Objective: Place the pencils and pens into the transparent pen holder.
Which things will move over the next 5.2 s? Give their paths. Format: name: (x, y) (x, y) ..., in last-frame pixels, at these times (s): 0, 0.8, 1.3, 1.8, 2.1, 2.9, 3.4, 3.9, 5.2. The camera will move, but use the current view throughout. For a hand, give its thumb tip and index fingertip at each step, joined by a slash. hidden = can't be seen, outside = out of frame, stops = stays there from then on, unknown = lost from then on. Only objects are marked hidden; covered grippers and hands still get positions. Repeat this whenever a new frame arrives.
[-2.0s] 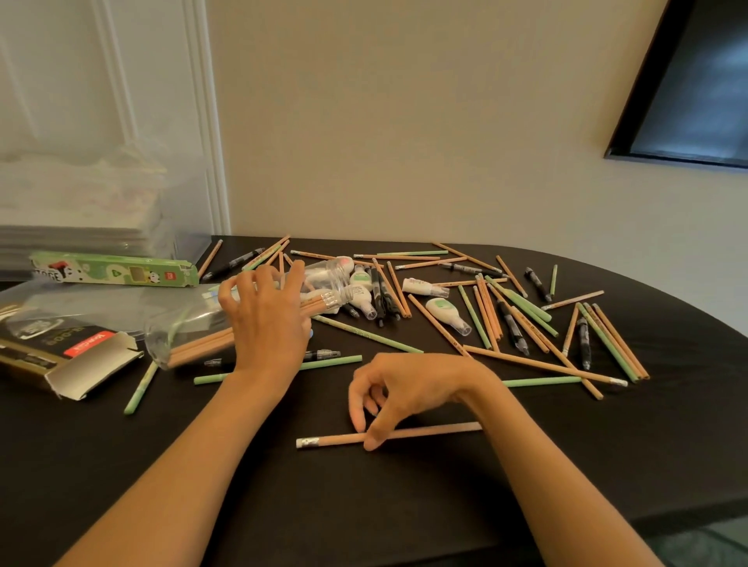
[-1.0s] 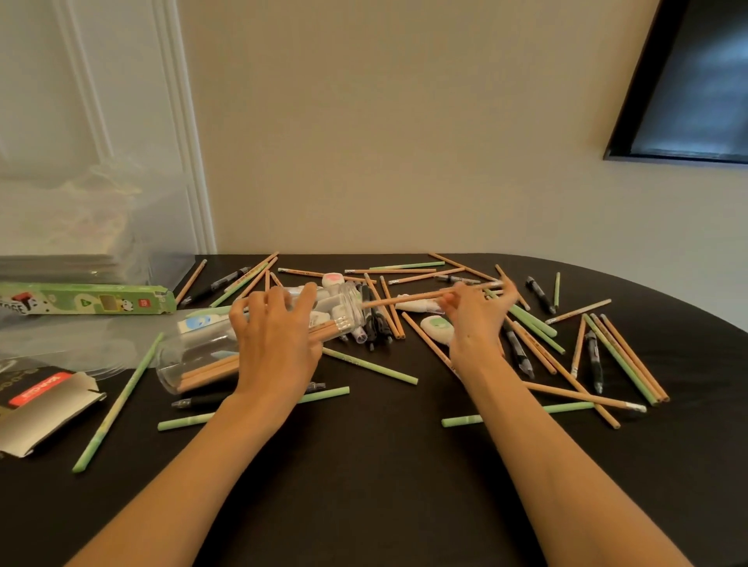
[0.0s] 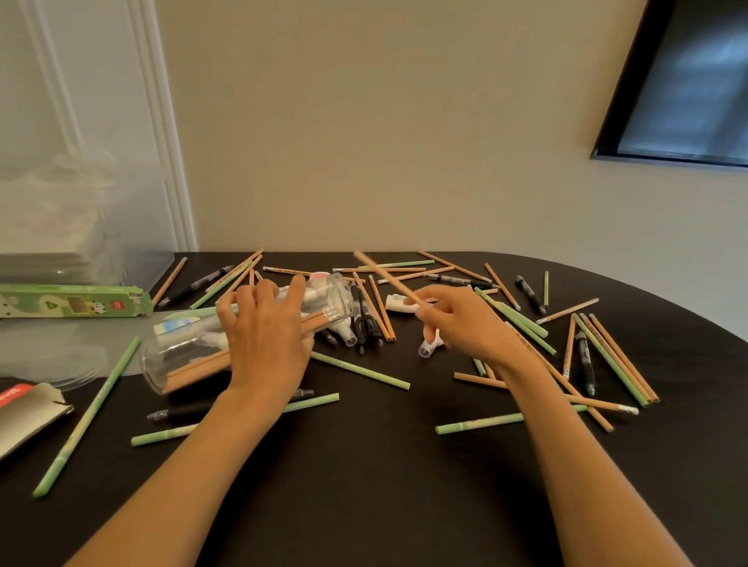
transparent pen holder: (245, 334) (263, 337) (247, 342) (250, 337) (251, 338) (248, 325) (234, 327) (273, 331) (309, 347)
wooden pencil: (403, 289) (346, 323) hidden hidden hidden hidden hidden hidden hidden
pair of wooden pencils: (375, 307) (375, 307) (372, 302) (382, 305) (409, 253) (365, 247) hidden hidden hidden
left hand: (310, 320)/(298, 264) (326, 327)/(317, 267) (308, 327)/(300, 269) (309, 327)/(306, 269) (316, 322)/(307, 264) (310, 330)/(290, 272) (298, 305)/(274, 248) (334, 336)/(332, 272) (370, 338)/(364, 278)
right hand: (415, 303)/(402, 298) (372, 338)/(366, 272) (378, 316)/(390, 322) (385, 333)/(388, 334) (381, 283)/(376, 285) (330, 289)/(322, 279) (342, 271)/(332, 263) (426, 328)/(418, 324) (457, 333)/(434, 324)

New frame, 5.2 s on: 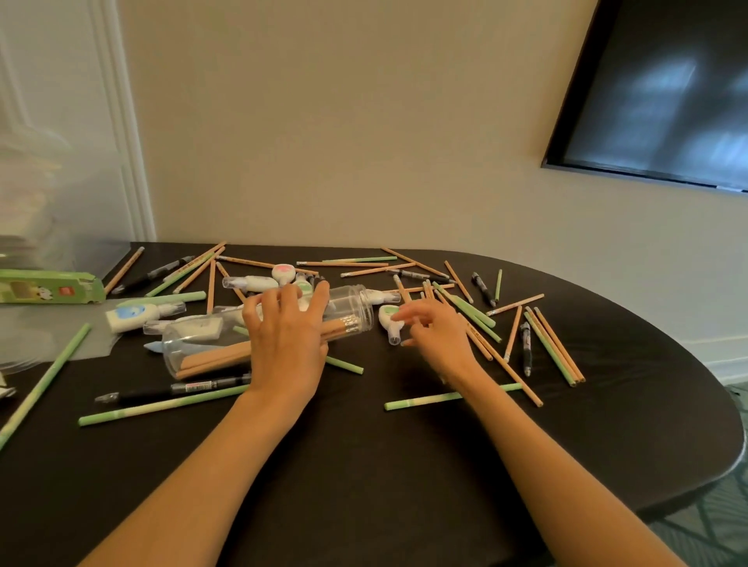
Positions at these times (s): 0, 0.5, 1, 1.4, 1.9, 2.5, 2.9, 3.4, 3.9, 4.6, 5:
transparent pen holder: (267, 332) (267, 330) (268, 328) (269, 328) (269, 327) (259, 327) (252, 325) (253, 324) (256, 331) (244, 328) (266, 326)
wooden pencil: hidden (443, 313) (433, 301) (432, 303) (419, 296) (381, 300) (414, 289) (397, 304) (424, 287) hidden hidden
pair of wooden pencils: (432, 315) (432, 315) (432, 315) (424, 304) (422, 257) (382, 278) (355, 295) hidden hidden hidden hidden
left hand: (326, 325)/(321, 267) (320, 322)/(317, 265) (322, 319)/(319, 263) (321, 325)/(319, 270) (325, 324)/(318, 270) (316, 322)/(308, 265) (316, 314)/(304, 255) (315, 313)/(304, 256) (319, 319)/(311, 261) (308, 315)/(300, 258) (329, 314)/(320, 257)
right hand: (410, 322)/(389, 313) (429, 308)/(419, 296) (428, 315)/(437, 315) (428, 317)/(434, 324) (404, 267)/(401, 271) (358, 279)/(351, 291) (398, 259)/(389, 267) (373, 283)/(356, 295) (430, 272)/(414, 272) (359, 279)/(338, 284) (391, 285)/(376, 292)

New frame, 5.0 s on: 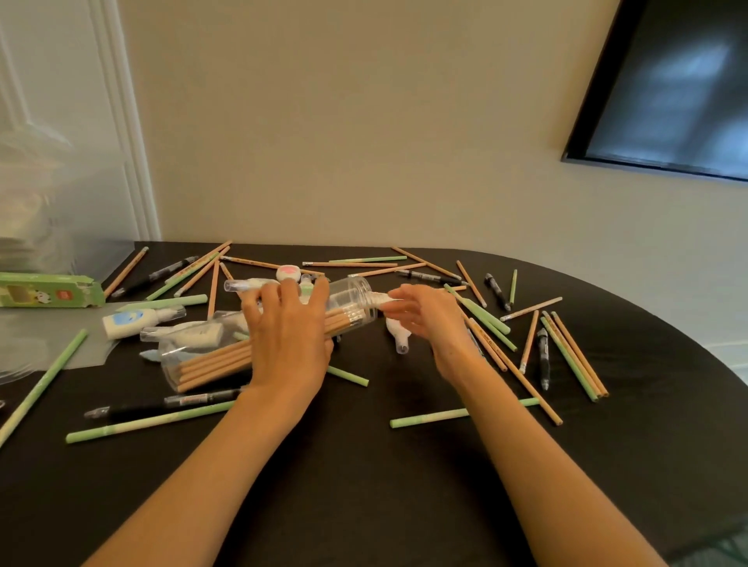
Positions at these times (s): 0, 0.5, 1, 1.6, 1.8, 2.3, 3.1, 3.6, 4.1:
transparent pen holder: (267, 334) (326, 331) (320, 332) (316, 325) (316, 324) (312, 323) (321, 331) stops
bunch of wooden pencils: (491, 345) (480, 331) (498, 346) (471, 280) (476, 263) (438, 292) (396, 311) hidden hidden
left hand: (334, 320)/(324, 260) (380, 323)/(379, 268) (376, 324)/(374, 268) (373, 312)/(364, 258) (371, 316)/(360, 260) (369, 309)/(356, 248) (382, 318)/(373, 260) (371, 313)/(361, 255) (376, 317)/(367, 257)
right hand: (400, 290)/(384, 297) (479, 335)/(490, 332) (469, 332)/(487, 334) (473, 258)/(469, 254) (458, 260)/(459, 254) (404, 310)/(403, 310) (415, 287)/(409, 299) (438, 262)/(396, 273) (450, 308)/(447, 325)

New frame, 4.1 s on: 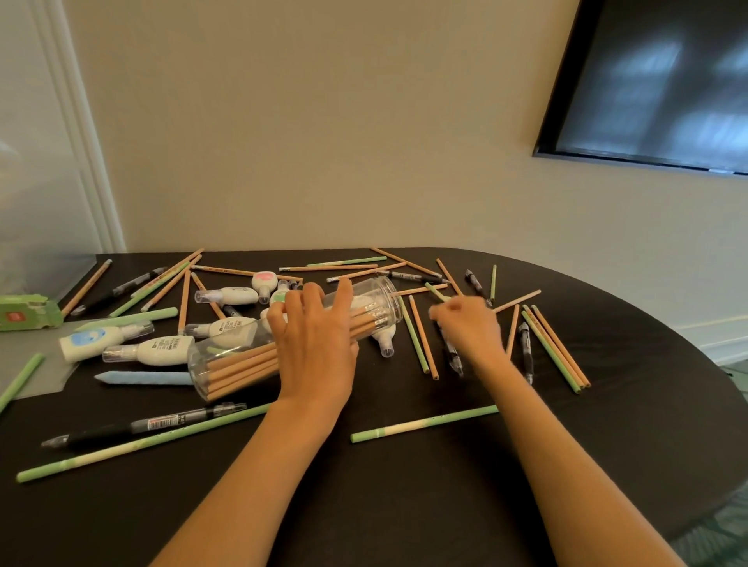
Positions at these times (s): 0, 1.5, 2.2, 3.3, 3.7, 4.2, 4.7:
transparent pen holder: (294, 339) (295, 343) (322, 330) (344, 338) (334, 343) (354, 357) (371, 357)
wooden pencil: (423, 337) (429, 291) hidden hidden hidden hidden hidden
wooden pencil: (512, 333) (512, 333) (512, 333) (503, 309) (484, 320) hidden hidden
left hand: (356, 321)/(343, 260) (354, 325)/(348, 268) (381, 314)/(376, 255) (401, 324)/(388, 262) (392, 328)/(382, 267) (414, 338)/(408, 274) (427, 344)/(425, 281)
right hand: (431, 307)/(429, 325) (420, 286)/(463, 264) (462, 299)/(444, 304) (537, 316)/(513, 311) (533, 317)/(522, 319) (494, 291)/(436, 301) (554, 343)/(563, 352)

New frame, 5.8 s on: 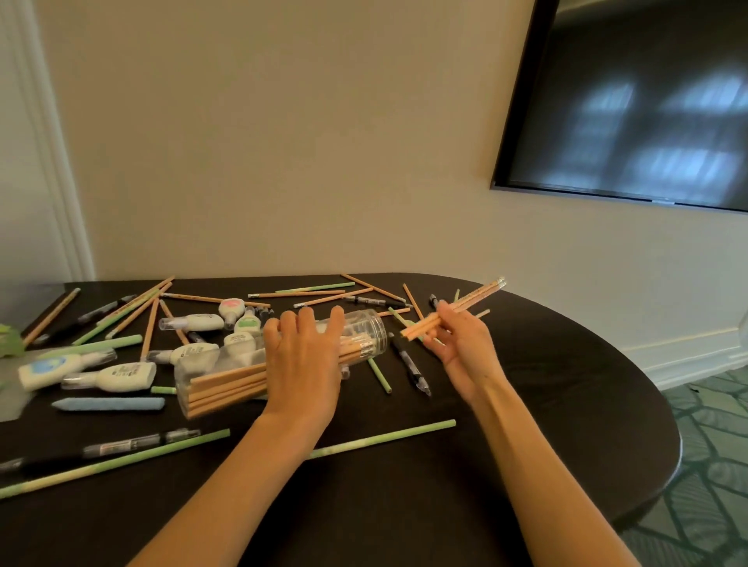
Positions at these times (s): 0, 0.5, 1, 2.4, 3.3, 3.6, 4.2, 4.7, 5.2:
transparent pen holder: (280, 364) (194, 375) (183, 379) (324, 335) (294, 345) (282, 351) (296, 345) (273, 333) (265, 329)
pair of wooden pencils: (453, 310) (295, 316) hidden hidden hidden hidden hidden hidden hidden
wooden pencil: (473, 318) (473, 318) (473, 318) (461, 323) (442, 289) (432, 295) hidden hidden hidden
pair of wooden pencils: (414, 302) (414, 302) (414, 302) (414, 302) (414, 302) (414, 302) (414, 302) (408, 298) (370, 286)
left hand: (341, 349)/(339, 286) (263, 346)/(248, 286) (252, 351)/(238, 289) (374, 320)/(370, 275) (346, 331)/(342, 278) (335, 337)/(330, 283) (345, 332)/(338, 277) (317, 307)/(306, 269) (312, 304)/(294, 269)
right hand: (438, 303)/(431, 307) (320, 299)/(307, 300) (325, 297)/(301, 305) (445, 337)/(439, 320) (446, 291)/(440, 282) (488, 293)/(489, 286) (383, 308)/(368, 311) (409, 313)/(417, 315) (369, 306)/(368, 307)

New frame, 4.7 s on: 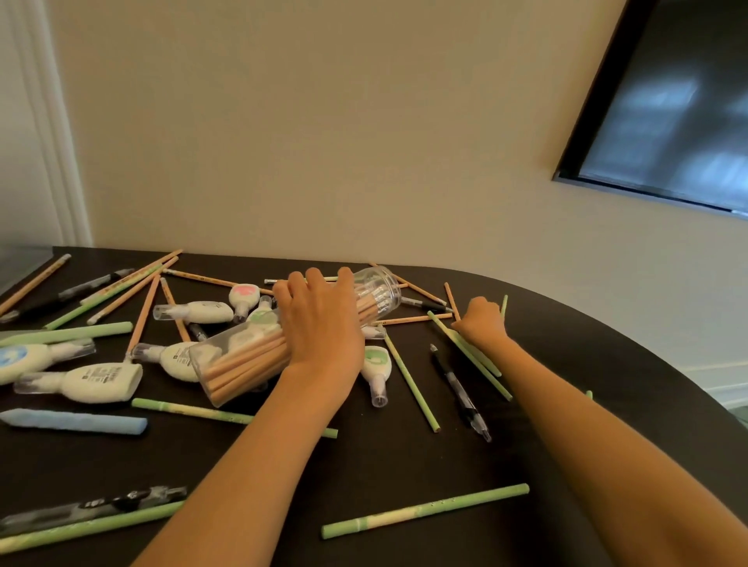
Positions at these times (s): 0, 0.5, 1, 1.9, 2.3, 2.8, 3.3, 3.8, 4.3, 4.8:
transparent pen holder: (294, 337) (285, 332) (277, 330) (183, 357) (207, 371) (198, 384) (183, 384) (155, 377) (159, 382) (223, 381)
pair of wooden pencils: (452, 303) (410, 285) (384, 306) (384, 313) (398, 291) (397, 285) (359, 277) (344, 310) (350, 315) (341, 320)
left hand: (352, 309)/(342, 259) (345, 305)/(326, 258) (338, 304)/(314, 250) (283, 317)/(256, 236) (297, 329)/(267, 247) (288, 344)/(261, 264) (275, 340)/(243, 259) (249, 333)/(213, 251) (249, 340)/(219, 258) (303, 365)/(306, 284)
right hand: (453, 321)/(462, 324) (409, 310)/(406, 310) (387, 313)/(391, 314) (360, 314)/(349, 305) (375, 307)/(360, 307) (372, 305)/(349, 322) (344, 318)/(333, 335) (367, 359)/(361, 347) (376, 356)/(360, 318) (365, 374)/(360, 320)

